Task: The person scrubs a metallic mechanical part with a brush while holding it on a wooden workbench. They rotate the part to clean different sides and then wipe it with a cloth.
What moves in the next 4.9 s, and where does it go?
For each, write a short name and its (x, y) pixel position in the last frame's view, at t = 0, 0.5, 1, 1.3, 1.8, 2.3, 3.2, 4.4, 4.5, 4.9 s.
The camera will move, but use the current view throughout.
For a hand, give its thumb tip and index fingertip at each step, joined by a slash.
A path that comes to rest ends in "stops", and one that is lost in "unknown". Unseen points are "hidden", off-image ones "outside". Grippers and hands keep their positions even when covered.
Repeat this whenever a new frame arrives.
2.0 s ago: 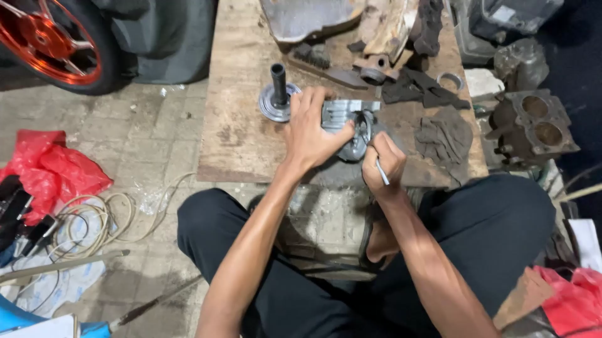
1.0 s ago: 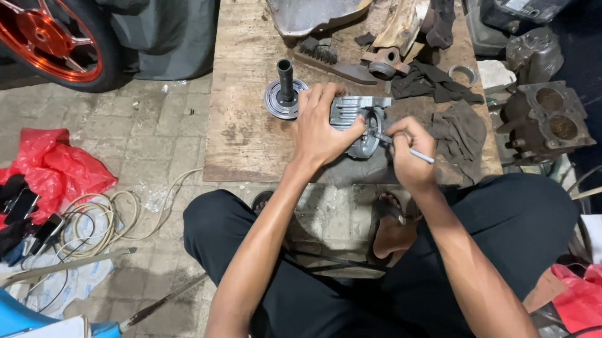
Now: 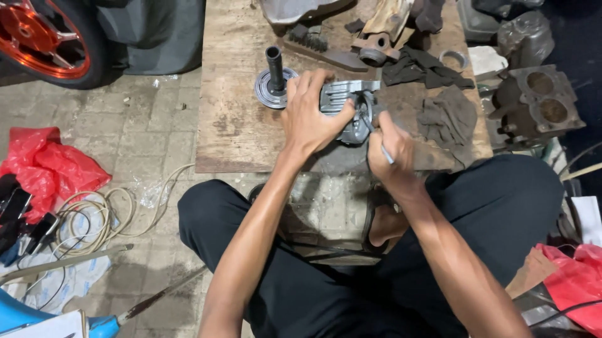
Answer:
thin metal-handled brush tool: (384, 150) (387, 146) (380, 151) (376, 146) (375, 145) (377, 141) (390, 137) (389, 147) stops
right hand: (378, 132)/(372, 129) (383, 129)/(379, 132) (379, 135)/(371, 141) (373, 126)/(371, 125) (371, 127)/(370, 125) (377, 122)/(370, 125) (381, 124)/(370, 131) (376, 127)/(362, 137) (374, 135)/(371, 148) (376, 135)/(370, 146)

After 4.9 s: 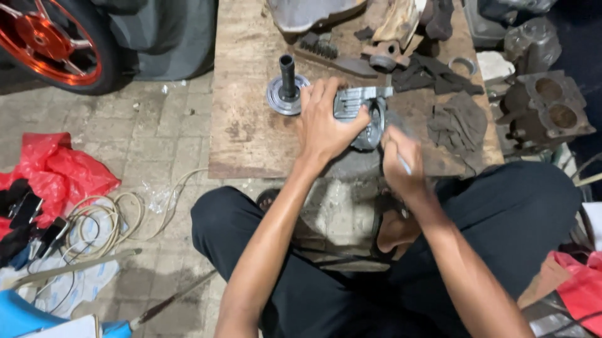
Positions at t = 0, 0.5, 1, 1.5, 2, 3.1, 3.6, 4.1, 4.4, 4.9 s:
finned silver cylinder head: (361, 115) (360, 114) (360, 117) (360, 108) (365, 107) (370, 100) (370, 102) (371, 106) stops
thin metal-handled brush tool: (400, 158) (393, 164) (424, 138) (474, 101) (440, 103) (419, 116) (416, 123) (416, 124) (409, 121) (405, 143)
left hand: (365, 112)/(346, 87) (366, 112)/(345, 87) (365, 115)/(346, 91) (368, 110)/(345, 91) (368, 115)/(352, 89) (376, 102)/(357, 82) (374, 105)/(357, 83) stops
right hand: (389, 143)/(383, 154) (385, 142)/(375, 148) (414, 125)/(407, 119) (470, 91)/(458, 100) (432, 96)/(426, 111) (407, 116)/(393, 122) (404, 119)/(390, 123) (396, 114)/(407, 129) (400, 112)/(382, 113) (388, 141)/(374, 134)

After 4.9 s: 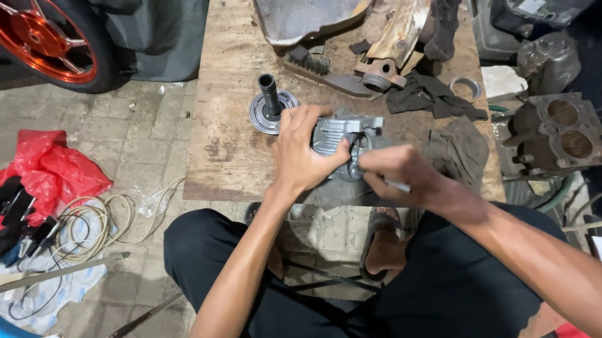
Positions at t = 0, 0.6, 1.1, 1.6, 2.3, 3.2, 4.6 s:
thin metal-handled brush tool: (386, 179) (389, 157) (389, 162) (384, 166) (400, 173) (415, 198) (378, 167)
right hand: (367, 176)/(352, 167) (386, 147)/(363, 141) (374, 149)/(361, 148) (370, 159)/(361, 156) (392, 155)/(378, 163) (398, 188)/(404, 173) (370, 147)/(376, 169)

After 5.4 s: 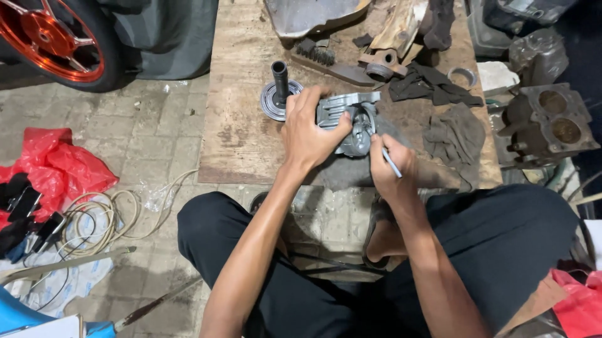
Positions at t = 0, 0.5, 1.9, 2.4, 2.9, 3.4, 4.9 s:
thin metal-handled brush tool: (388, 157) (389, 159) (387, 161) (388, 153) (382, 164) (384, 166) (397, 133)
right hand: (374, 134)/(381, 161) (376, 141)/(384, 165) (374, 140)/(376, 167) (379, 135)/(382, 164) (373, 139)/(379, 169) (372, 145)/(378, 173) (394, 116)/(391, 131)

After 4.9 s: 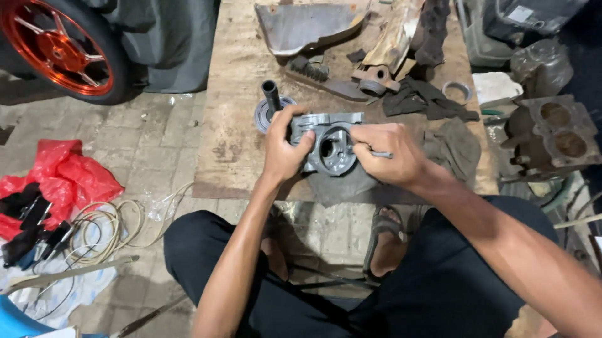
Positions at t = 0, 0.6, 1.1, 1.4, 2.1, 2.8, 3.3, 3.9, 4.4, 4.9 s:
finned silver cylinder head: (328, 143) (323, 139) (322, 141) (323, 137) (322, 139) (323, 150) (323, 146) (325, 137) (316, 138) (313, 139)
thin metal-handled brush tool: (370, 152) (363, 169) (370, 142) (364, 149) (363, 152) (372, 141) (385, 146) (381, 148) (360, 141) (356, 127)
left hand: (315, 137)/(307, 111) (309, 130)/(305, 107) (315, 132)/(307, 108) (314, 131)/(308, 107) (313, 133)/(301, 114) (327, 147)/(309, 123) (353, 171)/(320, 123) (347, 158)/(318, 107) (313, 143)/(297, 109) (312, 144)/(297, 110)
right hand: (366, 135)/(363, 150) (343, 144)/(351, 157) (359, 132)/(357, 147) (353, 133)/(350, 149) (350, 138)/(347, 145) (364, 132)/(366, 144) (368, 138)/(362, 131) (365, 140)/(356, 143) (354, 128)/(352, 142) (348, 120)/(357, 137)

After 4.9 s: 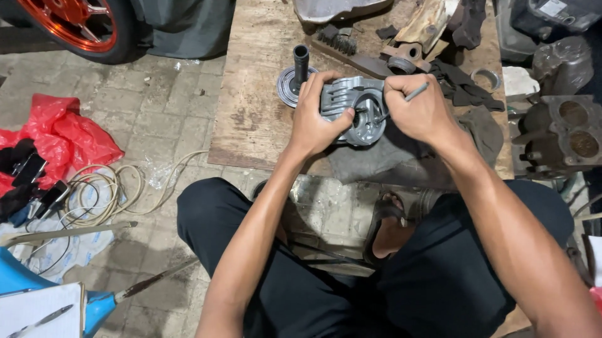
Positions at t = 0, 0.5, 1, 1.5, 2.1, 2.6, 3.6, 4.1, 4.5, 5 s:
thin metal-handled brush tool: (404, 100) (404, 107) (396, 104) (407, 106) (400, 130) (415, 105) (412, 106) (408, 100) (393, 128) (426, 86)
right hand: (395, 93)/(403, 111) (396, 97)/(389, 111) (388, 103)/(365, 103) (398, 100)/(381, 111) (384, 111)/(390, 127) (405, 93)/(406, 113) (399, 100)/(383, 112) (395, 97)/(386, 107) (381, 108)/(390, 121) (418, 73)/(398, 86)

